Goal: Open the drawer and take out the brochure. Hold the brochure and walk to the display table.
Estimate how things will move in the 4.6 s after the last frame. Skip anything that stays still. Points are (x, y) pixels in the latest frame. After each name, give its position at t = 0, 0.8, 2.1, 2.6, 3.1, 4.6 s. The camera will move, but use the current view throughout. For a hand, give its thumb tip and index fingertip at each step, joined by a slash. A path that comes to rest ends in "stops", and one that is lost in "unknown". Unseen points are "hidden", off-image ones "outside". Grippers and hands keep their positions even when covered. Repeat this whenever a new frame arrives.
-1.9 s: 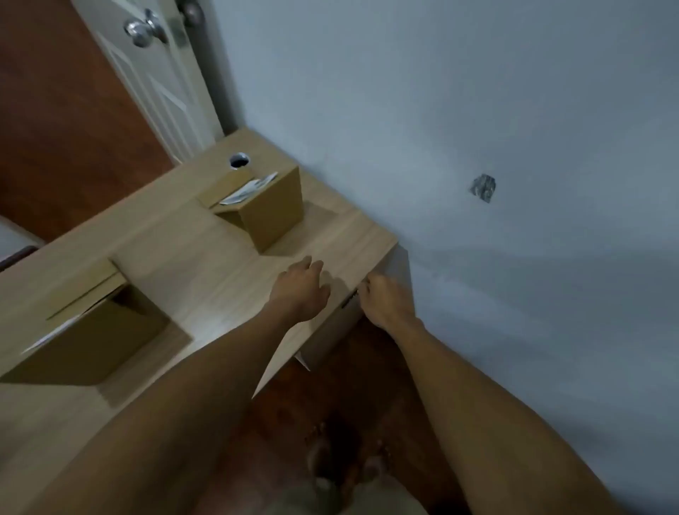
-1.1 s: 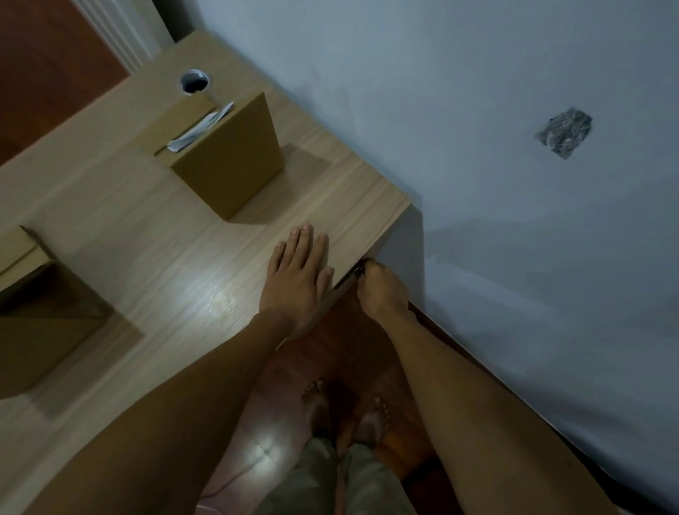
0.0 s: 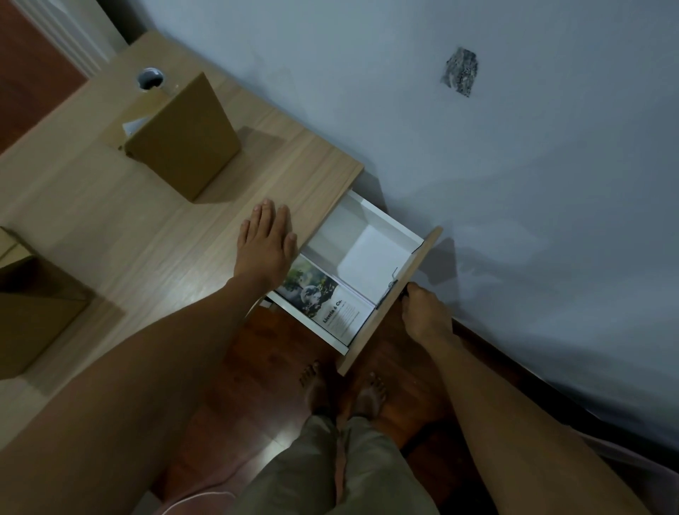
white drawer with wooden front: (364, 278) (360, 254) stops
stack of assorted brochures: (324, 299) (324, 299) (320, 294) (324, 289) (363, 277) outside
left hand: (290, 232)/(280, 204) (315, 296)/(319, 293) (323, 307)/(321, 308) (320, 292)/(314, 301) (342, 284)/(345, 283) outside
right hand: (409, 298)/(407, 300) (353, 277)/(355, 276) (329, 293)/(337, 273) (334, 278)/(337, 282) (376, 271)/(367, 276) outside

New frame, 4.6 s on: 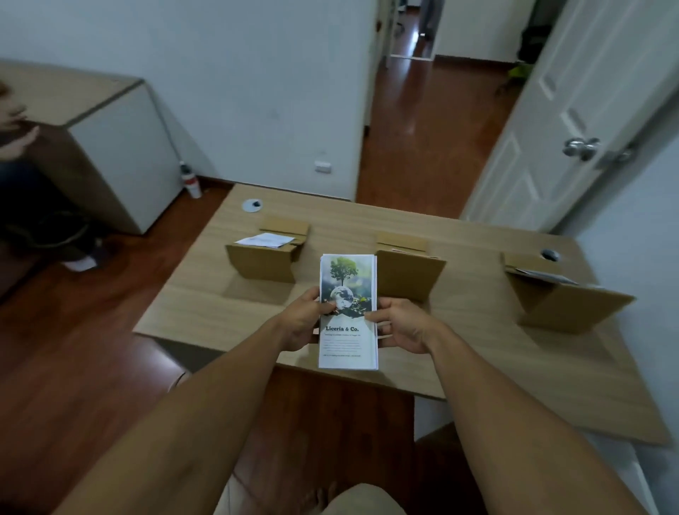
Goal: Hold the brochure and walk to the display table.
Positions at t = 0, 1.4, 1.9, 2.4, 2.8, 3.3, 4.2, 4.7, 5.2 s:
stack of assorted brochures: (348, 311) (77, 275) (43, 241) (70, 180) (116, 147) (178, 116) (289, 116) (335, 134) (385, 136)
left hand: (335, 308)/(339, 295) (57, 273)/(50, 257) (20, 246)/(20, 221) (56, 178)/(60, 156) (104, 145)/(112, 128) (169, 110)/(183, 102) (283, 112)/(299, 105) (332, 130)/(350, 125) (383, 131)/(402, 131)
right hand: (365, 320)/(357, 311) (93, 272)/(89, 272) (54, 239)/(50, 238) (83, 184)/(82, 183) (125, 152)/(126, 151) (186, 123)/(186, 123) (291, 129)/(292, 128) (333, 146)/(336, 147) (381, 145)/(385, 149)

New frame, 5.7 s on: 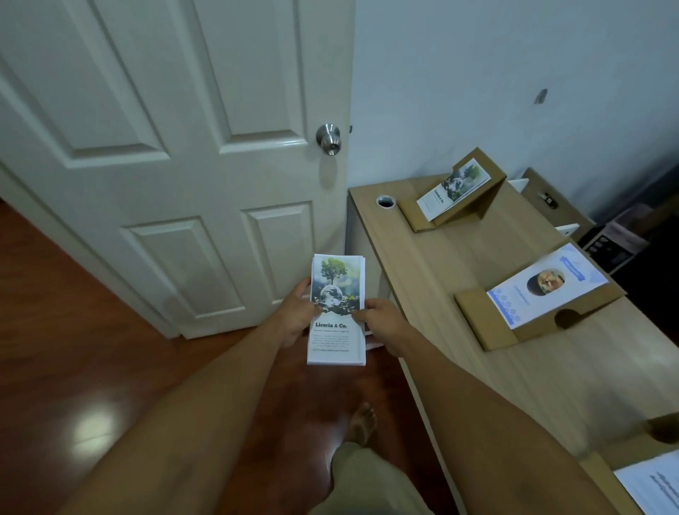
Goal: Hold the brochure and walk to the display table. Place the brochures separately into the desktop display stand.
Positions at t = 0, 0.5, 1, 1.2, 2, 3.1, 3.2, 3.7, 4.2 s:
stack of assorted brochures: (337, 310) (373, 221) (392, 201) (391, 196) (383, 187) (385, 192) stops
green tree-cover brochures: hidden hidden hidden hidden (403, 192) (410, 193) (411, 195) (407, 198) (459, 162)
left hand: (332, 313)/(326, 278) (367, 223)/(366, 196) (385, 193)/(393, 179) (384, 187)/(397, 178) (391, 180)/(394, 168) (385, 175)/(382, 175) (386, 178)/(383, 177) (393, 183)/(391, 181) (379, 179)/(376, 177)
right hand: (355, 317)/(349, 313) (386, 229)/(381, 228) (404, 210)/(399, 208) (401, 206)/(398, 205) (409, 193)/(410, 190) (418, 194)/(418, 192) (417, 195)/(419, 191) (420, 199)/(419, 201) (465, 172)/(460, 175)

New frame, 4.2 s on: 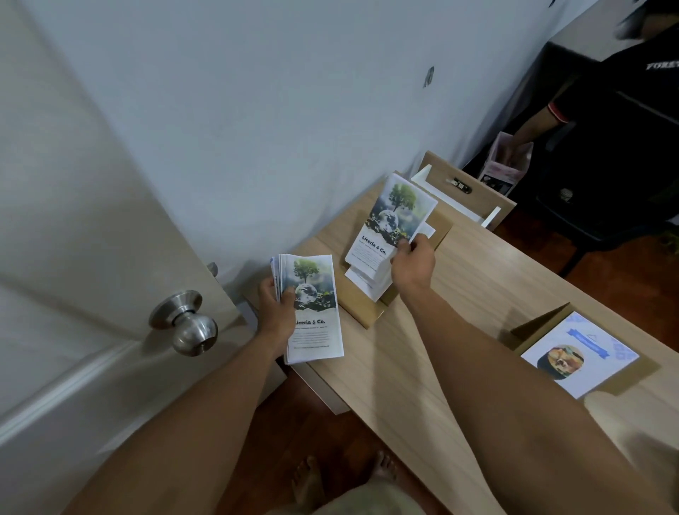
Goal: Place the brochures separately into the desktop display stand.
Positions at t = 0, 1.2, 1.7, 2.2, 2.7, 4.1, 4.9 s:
stack of assorted brochures: (310, 308) (323, 299) (332, 304) (312, 311) (312, 315) (310, 311) (320, 306)
green tree-cover brochures: (390, 225) (391, 244) (393, 247) (393, 247) (393, 247) hidden hidden
green tree-cover brochures: hidden hidden hidden (348, 315) (352, 318) (379, 249) (387, 250)
left hand: (289, 287)/(281, 282) (305, 279)/(295, 274) (310, 284)/(304, 277) (317, 289)/(303, 281) (308, 287)/(304, 286) (292, 287)/(283, 285) (305, 282)/(296, 281)
right hand: (406, 241)/(403, 249) (362, 269)/(364, 282) (352, 292)/(355, 296) (357, 302)/(353, 299) (356, 308)/(352, 304) (396, 262)/(397, 262) (390, 262)/(392, 269)

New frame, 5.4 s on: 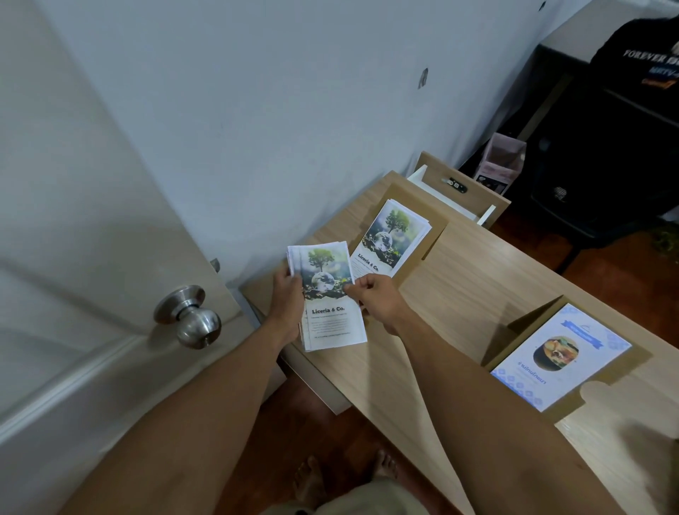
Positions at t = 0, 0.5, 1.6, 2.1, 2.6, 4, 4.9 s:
stack of assorted brochures: (328, 296) (307, 305) (311, 315) (313, 309) (306, 314) (305, 319) (309, 316)
green tree-cover brochures: hidden (351, 306) (354, 317) (352, 310) (381, 237) (385, 248) (387, 246)
left hand: (303, 273)/(305, 270) (311, 288)/(292, 276) (326, 298)/(309, 289) (322, 293)/(304, 284) (301, 298)/(280, 290) (299, 304)/(281, 294) (303, 301)/(287, 294)
right hand: (345, 287)/(356, 294) (356, 297)/(354, 298) (358, 309)/(357, 299) (374, 309)/(383, 311) (396, 253)/(393, 260) (351, 305)/(352, 304) (353, 300)/(356, 297)

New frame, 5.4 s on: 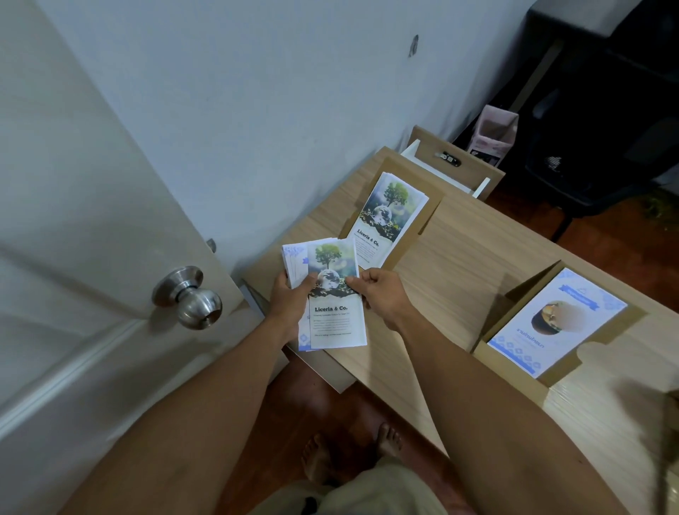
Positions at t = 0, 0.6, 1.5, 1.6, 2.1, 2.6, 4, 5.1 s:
stack of assorted brochures: (308, 295) (357, 307) (364, 332) (369, 331) (420, 337) (442, 363) (477, 375) (480, 369)
green tree-cover brochure: (335, 293) (429, 302) (445, 325) (450, 326) (504, 341) stops
blue and white food brochure: hidden hidden hidden hidden hidden (489, 371) (582, 322) (562, 330)
left hand: (316, 275)/(306, 272) (340, 283)/(343, 275) (346, 310)/(342, 307) (351, 308)/(347, 305) (393, 306)/(406, 309) (454, 337)/(434, 326) (468, 345)/(443, 331) (471, 339)/(451, 326)
right hand: (348, 282)/(358, 289) (433, 286)/(428, 291) (446, 305)/(444, 314) (451, 302)/(447, 308) (444, 319)/(450, 319) (500, 355)/(502, 360) (610, 329)/(607, 324) (566, 354)/(582, 343)

